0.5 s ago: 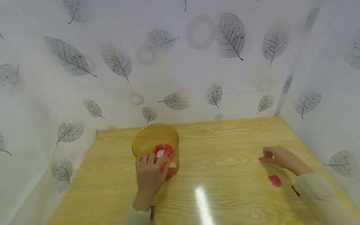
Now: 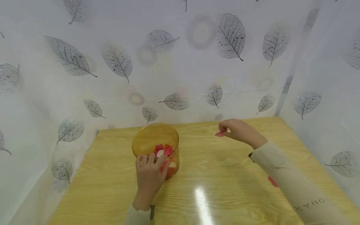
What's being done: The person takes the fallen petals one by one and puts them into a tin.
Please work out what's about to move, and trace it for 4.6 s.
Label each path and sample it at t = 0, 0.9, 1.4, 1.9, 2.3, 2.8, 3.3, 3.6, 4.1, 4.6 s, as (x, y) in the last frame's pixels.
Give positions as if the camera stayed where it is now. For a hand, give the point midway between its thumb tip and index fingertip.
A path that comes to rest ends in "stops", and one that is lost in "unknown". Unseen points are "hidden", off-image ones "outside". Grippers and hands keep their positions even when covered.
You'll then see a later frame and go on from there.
pink petal: (273, 181) (273, 181) (273, 181) (273, 181) (273, 181) (273, 180) (259, 166) (228, 146) (165, 128) (145, 148)
right hand: (222, 135) (173, 134) (200, 139) (246, 159) (269, 174) (272, 181) (256, 169) (227, 149) (165, 131) (141, 138)

